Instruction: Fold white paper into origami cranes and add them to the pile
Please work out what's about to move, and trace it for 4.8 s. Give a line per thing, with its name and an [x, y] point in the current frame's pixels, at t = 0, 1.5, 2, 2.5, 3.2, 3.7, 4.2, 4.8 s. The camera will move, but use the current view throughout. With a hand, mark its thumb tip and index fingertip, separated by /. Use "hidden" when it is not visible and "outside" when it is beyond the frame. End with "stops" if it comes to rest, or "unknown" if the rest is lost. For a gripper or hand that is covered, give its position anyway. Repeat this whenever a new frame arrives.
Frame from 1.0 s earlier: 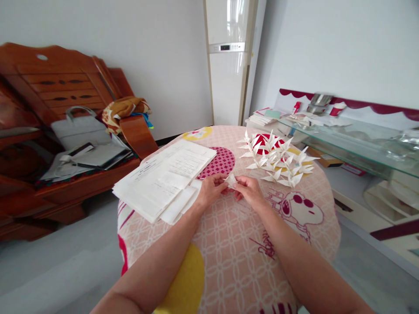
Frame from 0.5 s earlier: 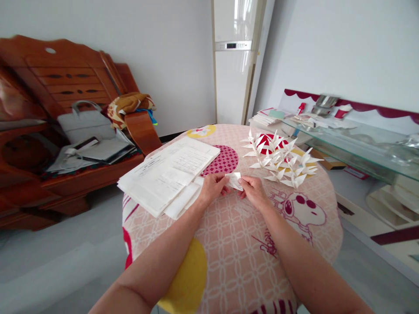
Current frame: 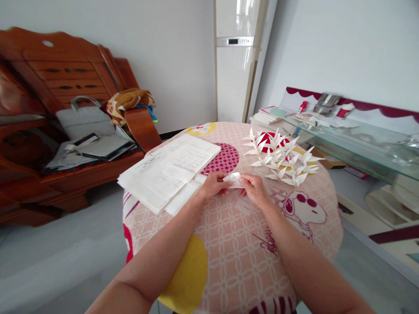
left hand: [236, 183]/[232, 182] [235, 182]/[231, 182] [234, 178]/[229, 178] [235, 177]/[230, 177] [237, 177]/[231, 178] [235, 176]/[231, 180] [234, 173]/[232, 182] [235, 180]/[232, 184]

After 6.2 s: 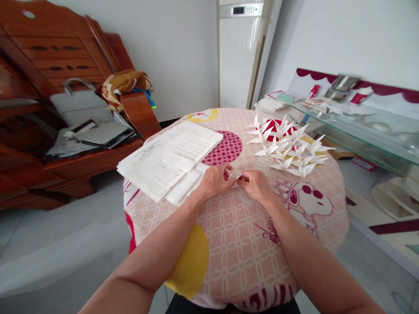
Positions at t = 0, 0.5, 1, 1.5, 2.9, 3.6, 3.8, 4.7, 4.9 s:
left hand: [234, 180]/[232, 172] [230, 177]/[231, 174] [230, 174]/[229, 170] [223, 174]/[231, 178] [226, 180]/[230, 180] [225, 179]/[226, 180] [225, 179]/[225, 180] [226, 175]/[225, 176] [226, 173]/[228, 167]
right hand: [239, 180]/[238, 184] [236, 187]/[232, 188] [232, 189]/[229, 187] [232, 186]/[232, 190] [235, 182]/[235, 187] [230, 181]/[235, 188] [230, 181]/[234, 187] [239, 179]/[237, 175] [237, 180]/[234, 176]

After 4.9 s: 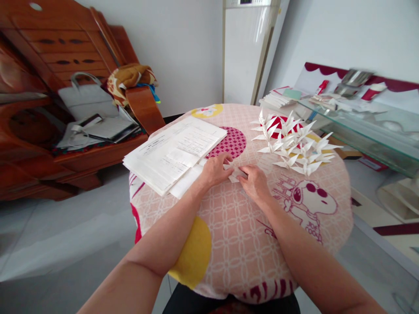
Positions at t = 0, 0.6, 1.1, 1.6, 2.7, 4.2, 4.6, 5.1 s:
small folded white origami paper: [235, 174] [232, 176] [231, 175] [231, 176] [238, 177] [239, 177] [231, 176] [225, 173]
left hand: [229, 169]/[231, 163] [231, 170]/[234, 171] [224, 169]/[227, 170] [220, 170]/[225, 172] [228, 175]/[242, 173] [230, 176]/[239, 176] [223, 174]/[231, 175] [247, 192]/[247, 175]
right hand: [240, 177]/[237, 172] [238, 177]/[235, 178] [239, 177]/[235, 179] [238, 176]/[233, 176] [249, 178]/[242, 177] [239, 188]/[249, 175] [231, 192]/[234, 176] [233, 192]/[230, 177]

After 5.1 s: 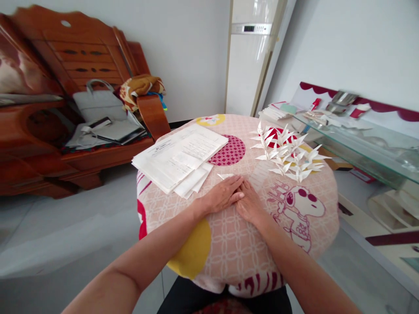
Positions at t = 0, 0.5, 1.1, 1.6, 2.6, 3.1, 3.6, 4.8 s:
small folded white origami paper: [225, 176] [221, 177] [226, 178] [233, 175] [242, 183] [243, 184] stops
left hand: [244, 193]/[245, 179] [240, 202]/[235, 180] [231, 195]/[219, 184] [228, 177]/[231, 175] [233, 182]/[236, 182] [238, 185]/[244, 180] [239, 188]/[246, 183] [242, 186]/[247, 182]
right hand: [232, 194]/[229, 180] [231, 193]/[232, 179] [231, 193]/[232, 180] [241, 177]/[234, 178] [250, 180]/[244, 176] [257, 187]/[248, 186] [257, 187]/[252, 190] [256, 189]/[252, 187]

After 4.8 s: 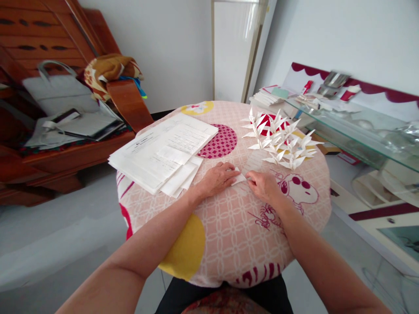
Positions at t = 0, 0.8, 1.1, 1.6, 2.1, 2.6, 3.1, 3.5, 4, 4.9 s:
small folded white origami paper: [239, 177] [238, 177] [237, 176] [236, 174] [235, 174] [235, 175] [234, 175] stops
left hand: [235, 179]/[240, 174] [234, 179]/[241, 174] [231, 175]/[237, 171] [225, 175]/[231, 171] [226, 176]/[231, 173] [225, 178]/[230, 173] [224, 178]/[230, 173] [225, 178]/[230, 173] [225, 178]/[231, 173] [230, 167]/[230, 166]
right hand: [250, 180]/[245, 179] [249, 180]/[245, 181] [249, 175]/[245, 178] [244, 174]/[244, 172] [236, 177]/[235, 174] [232, 181]/[234, 175] [231, 181]/[233, 172] [230, 180]/[233, 171] [230, 178]/[231, 173] [228, 183]/[225, 179]

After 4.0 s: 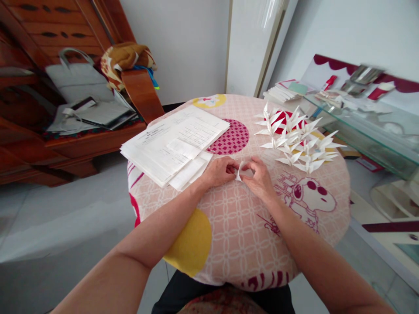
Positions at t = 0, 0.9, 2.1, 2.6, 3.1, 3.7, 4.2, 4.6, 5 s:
left hand: [234, 176]/[240, 171] [241, 165]/[240, 164] [230, 166]/[236, 159] [230, 168]/[234, 166] [234, 170]/[232, 170] [233, 173]/[234, 171] [242, 171]/[238, 171] [242, 172]/[243, 169] [242, 173]/[243, 172]
right hand: [239, 176]/[241, 171] [237, 181]/[234, 177] [248, 169]/[239, 164] [242, 170]/[241, 168] [245, 171]/[240, 164] [255, 172]/[244, 167] [253, 174]/[243, 173] stops

